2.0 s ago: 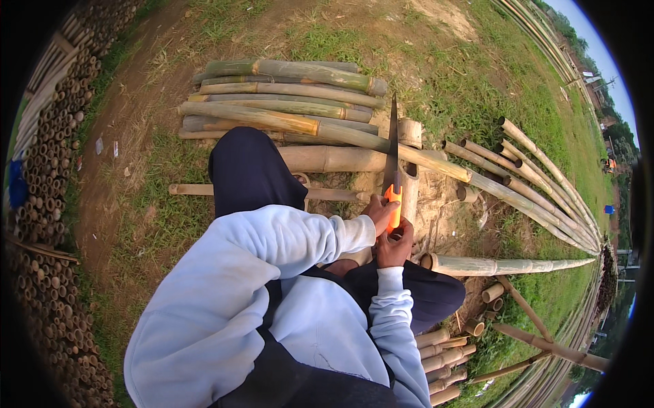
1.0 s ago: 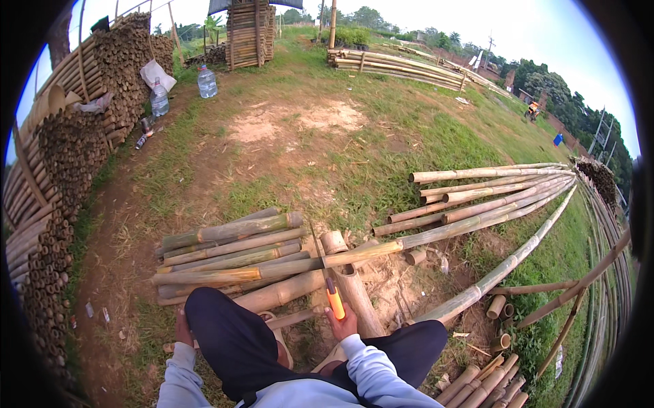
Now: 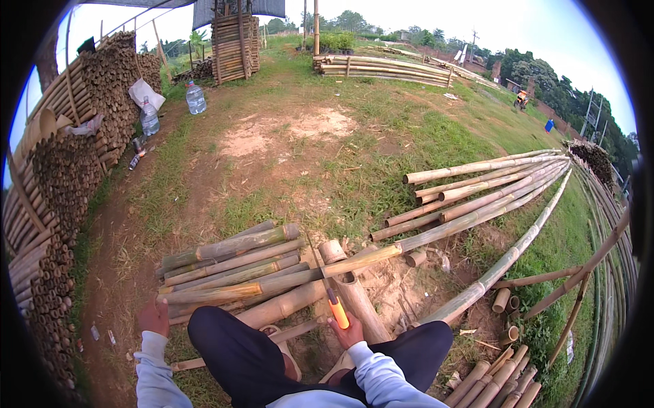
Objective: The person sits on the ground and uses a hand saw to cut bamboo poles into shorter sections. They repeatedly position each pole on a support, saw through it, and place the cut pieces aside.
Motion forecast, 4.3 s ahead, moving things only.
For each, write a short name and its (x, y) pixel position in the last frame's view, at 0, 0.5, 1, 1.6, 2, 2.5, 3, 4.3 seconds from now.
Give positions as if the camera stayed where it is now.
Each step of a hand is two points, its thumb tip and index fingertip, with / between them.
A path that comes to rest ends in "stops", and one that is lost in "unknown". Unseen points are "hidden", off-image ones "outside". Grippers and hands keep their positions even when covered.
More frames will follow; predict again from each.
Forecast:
hand saw with orange handle: (327, 286) (330, 285) (329, 286) (330, 286) (329, 287) (327, 285) (328, 287) (342, 319)
left hand: (170, 301)/(159, 296) (221, 313)/(210, 303) (216, 314)/(206, 306) (217, 314)/(206, 306) (216, 314)/(206, 306) (221, 315)/(207, 305) (308, 283)/(294, 269) (305, 287)/(300, 281)
right hand: (329, 318)/(336, 317) (331, 321)/(339, 321) (329, 321)/(337, 321) (330, 322)/(339, 322) (330, 323)/(338, 321) (328, 323)/(336, 319) (329, 319)/(337, 318) (348, 360)/(353, 355)

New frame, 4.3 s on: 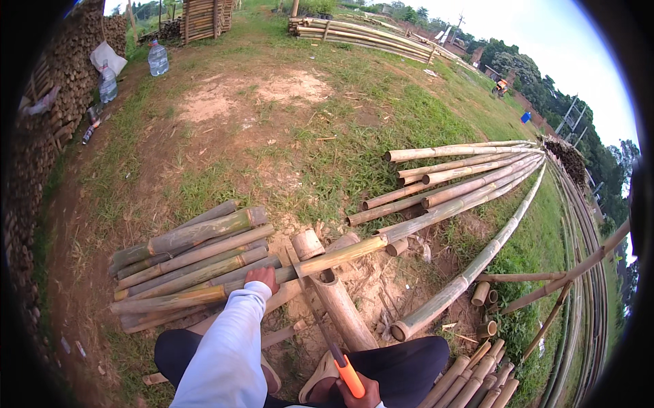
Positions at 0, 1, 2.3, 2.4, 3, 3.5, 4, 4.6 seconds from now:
hand saw with orange handle: (325, 331) (319, 317) (325, 328) (315, 301) (327, 332) (330, 342) (327, 335) (317, 317)
right hand: (336, 379)/(341, 372) (331, 369)/(334, 361) (336, 374)/(338, 365) (322, 342)/(326, 340) (342, 384)/(345, 378) (347, 393)/(349, 380) (339, 382)/(343, 370) (327, 363)/(331, 356)

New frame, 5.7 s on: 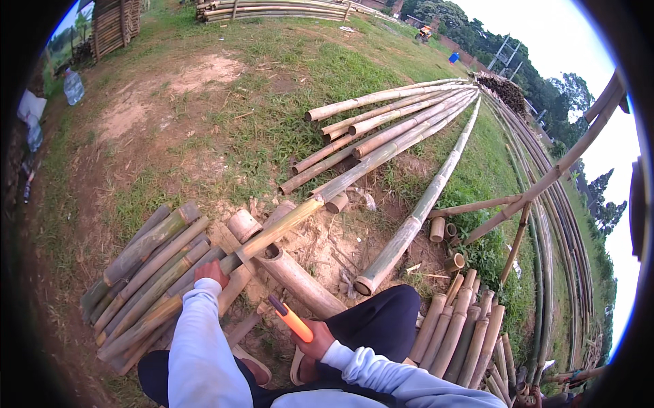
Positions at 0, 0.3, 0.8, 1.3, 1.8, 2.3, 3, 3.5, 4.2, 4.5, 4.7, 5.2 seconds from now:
hand saw with orange handle: (268, 294) (275, 310) (268, 293) (260, 285) (262, 292) (280, 306) (278, 301) (265, 288) (291, 312) (284, 307) (287, 309) (266, 289)
right hand: (296, 344)/(297, 336) (310, 358)/(309, 346) (297, 345)/(297, 337) (286, 332)/(288, 324) (292, 338)/(295, 332) (309, 347)/(308, 338) (305, 342)/(307, 338) (294, 330)/(297, 327) (326, 355)/(323, 344) (314, 350)/(315, 344) (320, 352)/(320, 348) (295, 331)/(300, 329)

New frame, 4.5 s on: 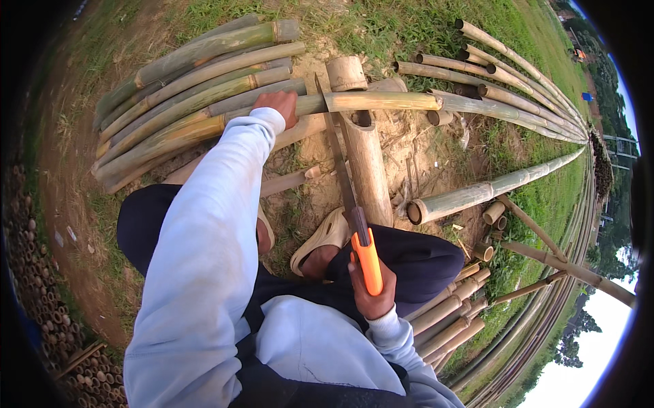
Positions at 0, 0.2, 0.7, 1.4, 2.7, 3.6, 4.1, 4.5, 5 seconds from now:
hand saw with orange handle: (349, 196) (352, 200) (341, 163) (352, 193) (352, 180) (351, 203) (373, 234) (350, 176) (352, 206)
short yellow and grey-green bamboo section: (202, 131) (204, 128) (200, 129) (198, 127) (202, 146) stops
right hand: (350, 263)/(355, 256) (355, 269)/(357, 264) (342, 228)/(347, 228) (360, 260)/(364, 254) (359, 249)/(362, 238) (353, 270)/(359, 271) (379, 314)/(386, 301) (354, 242)/(357, 234) (353, 265)/(359, 264)

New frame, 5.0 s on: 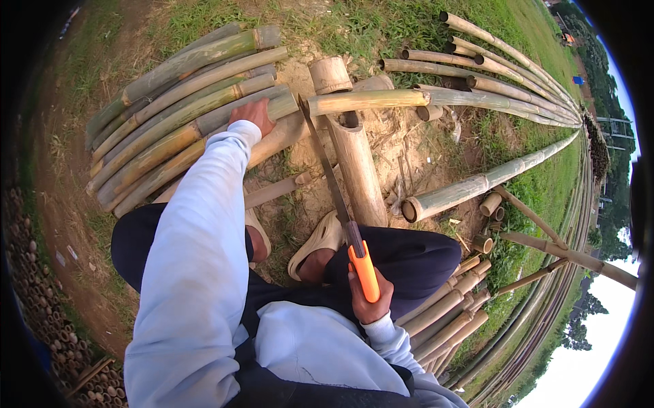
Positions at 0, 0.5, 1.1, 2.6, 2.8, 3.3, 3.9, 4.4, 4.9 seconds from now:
hand saw with orange handle: (342, 209) (354, 176) (430, 171) (520, 206) (506, 192) (455, 179) (454, 177) (469, 173) (462, 178)
long bamboo pole: (464, 98) (464, 98) (464, 98) (448, 98) (377, 103) (288, 140) stops
short yellow and grey-green bamboo section: (191, 155) (177, 142) (170, 101) stops
thin bamboo measuring stick: (252, 199) (252, 199) (252, 199) (252, 199) (252, 199) (252, 199) (192, 230) (175, 169) (187, 153)
left hand: (272, 119)/(265, 101) (260, 120)/(259, 104) (287, 83)/(285, 54) (211, 138)/(208, 108) (150, 170)/(147, 142) (192, 210)/(193, 192) (221, 220)/(221, 201) (205, 156)/(206, 127) (237, 145)/(230, 116)
right hand: (348, 268)/(354, 266) (371, 272)/(376, 255) (421, 260)/(418, 259) (480, 300)/(471, 298) (478, 295)/(463, 294) (449, 282)/(441, 278) (448, 273)/(434, 275) (455, 268)/(439, 271) (446, 263)/(434, 267)

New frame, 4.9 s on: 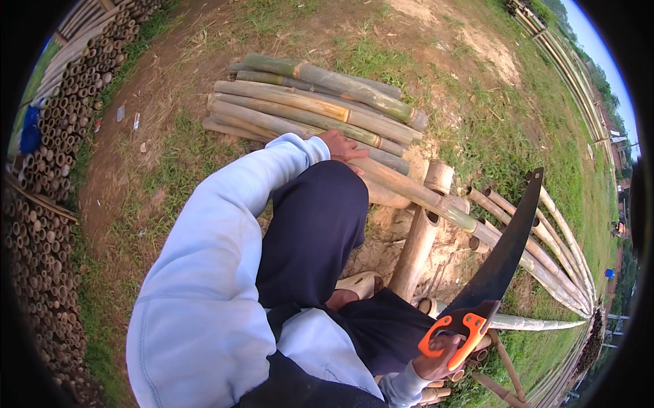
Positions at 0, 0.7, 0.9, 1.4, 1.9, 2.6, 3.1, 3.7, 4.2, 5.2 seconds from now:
hand saw with orange handle: (495, 277) (438, 237) (434, 236) (436, 241) (432, 239) (416, 229) (408, 248) (399, 264) (399, 267) (421, 206)
long bamboo pole: (429, 201) (429, 201) (429, 201) (490, 222) (484, 219) (473, 206) (473, 204) (473, 204) (474, 205) (475, 214)
thin bamboo measuring stick: (337, 151) (359, 155) (364, 156) (380, 159) (363, 153) (342, 148) (338, 148) (334, 148) (331, 148) (303, 162)
left hand: (358, 175)/(364, 152) (356, 168)/(354, 149) (354, 172)/(365, 148) (385, 194)/(401, 166) (387, 193)/(393, 174) (380, 190)/(383, 174) (380, 189)/(384, 172) (379, 189)/(385, 172) (377, 190)/(383, 171) (378, 205)/(394, 163)
right hand: (457, 332)/(446, 334) (418, 284)/(419, 282) (413, 284)/(414, 283) (409, 288)/(414, 288) (407, 286)/(412, 283) (393, 275)/(396, 275) (384, 292)/(388, 288) (378, 308)/(383, 302) (378, 310)/(381, 303) (397, 245)/(398, 244)

